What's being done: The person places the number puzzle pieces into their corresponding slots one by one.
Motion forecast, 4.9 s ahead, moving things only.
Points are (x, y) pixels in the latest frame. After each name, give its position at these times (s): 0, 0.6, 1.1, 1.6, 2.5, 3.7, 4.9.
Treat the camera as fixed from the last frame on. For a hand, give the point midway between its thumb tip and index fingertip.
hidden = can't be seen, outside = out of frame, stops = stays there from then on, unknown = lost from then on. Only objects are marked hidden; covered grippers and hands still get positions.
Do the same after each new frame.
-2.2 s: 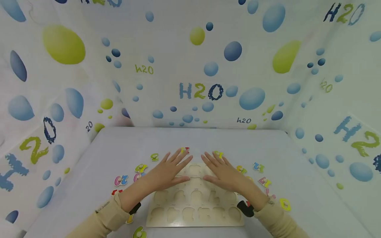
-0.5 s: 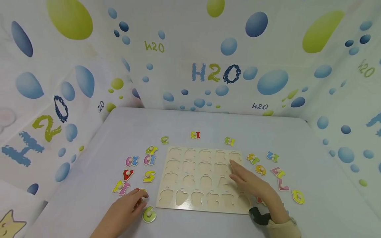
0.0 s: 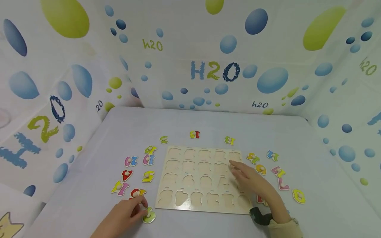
red and yellow number 15 piece: (138, 194) (138, 194) (138, 194) (137, 196) (139, 195) (173, 164) (173, 166)
left hand: (144, 212) (146, 216) (146, 215) (132, 197) (137, 194) (169, 163) (168, 166)

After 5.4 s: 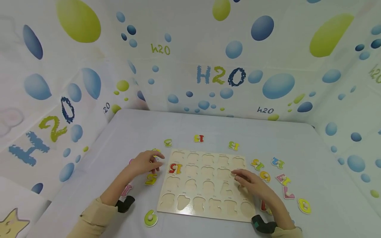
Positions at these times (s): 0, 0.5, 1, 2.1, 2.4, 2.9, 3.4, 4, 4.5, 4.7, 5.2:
yellow number 5 piece: (151, 179) (151, 179) (154, 179) (168, 200) stops
pink and yellow number 14 piece: (125, 191) (125, 191) (125, 191) (125, 191) (125, 191) (123, 191) (122, 191) (143, 175) (186, 171) (190, 170) (191, 171)
left hand: (159, 162) (148, 178) (151, 180) (165, 200) (165, 201) (145, 184) (120, 191) (140, 176) (182, 171) (186, 170) (188, 170)

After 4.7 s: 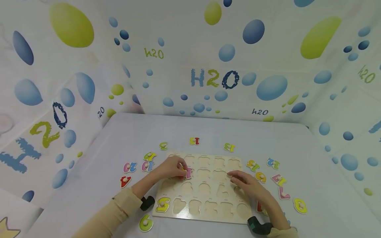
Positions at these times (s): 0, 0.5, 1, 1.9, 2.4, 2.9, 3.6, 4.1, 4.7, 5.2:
red number 4 piece: (125, 181) (125, 181) (125, 181) (125, 180) (127, 179) (159, 185) (179, 204) stops
left hand: (182, 173) (183, 173) (178, 169) (123, 179) (125, 180) (157, 185) (177, 203) (177, 206) (150, 168) (128, 165)

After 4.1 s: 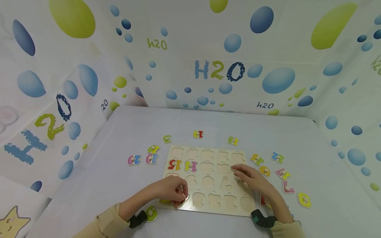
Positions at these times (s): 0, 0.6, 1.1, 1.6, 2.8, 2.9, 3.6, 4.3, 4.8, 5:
blue and pink number 20 piece: (134, 159) (134, 159) (134, 159) hidden (176, 154) stops
blue and pink number 10 piece: (152, 159) (152, 159) (152, 159) (152, 159) (152, 159) (152, 159) (150, 160) (152, 159) (169, 151) (180, 149)
left hand: (180, 199) (154, 162) (132, 158) unknown

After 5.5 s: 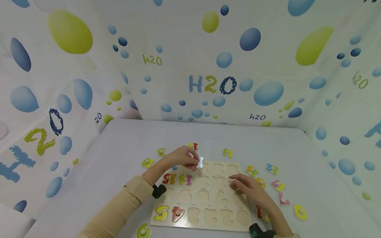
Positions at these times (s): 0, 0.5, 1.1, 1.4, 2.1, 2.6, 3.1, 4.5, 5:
blue and pink number 10 piece: (197, 162) (203, 164) (203, 172) (203, 182) (168, 190) (167, 193) stops
yellow and green number 19 piece: (148, 163) (148, 163) (148, 163) (148, 163) (148, 163) (148, 163) (148, 162) (175, 163) (188, 166)
left hand: (194, 162) (199, 164) (199, 173) (198, 183) (165, 191) (163, 193) (148, 161) (173, 160) (185, 164)
right hand: (227, 180) (225, 186) (224, 201) (226, 188) (227, 186) stops

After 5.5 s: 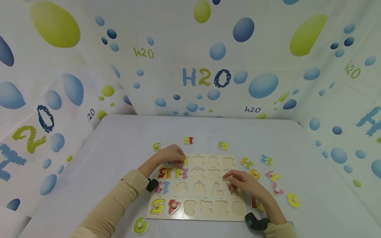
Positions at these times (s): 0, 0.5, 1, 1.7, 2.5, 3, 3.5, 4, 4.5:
green number 9 piece: (141, 225) (141, 225) (141, 224) (139, 224) (178, 187) (181, 189) stops
left hand: (180, 159) (170, 172) (142, 226) (139, 222) (175, 188) (178, 190) (179, 190) (181, 189) (172, 164)

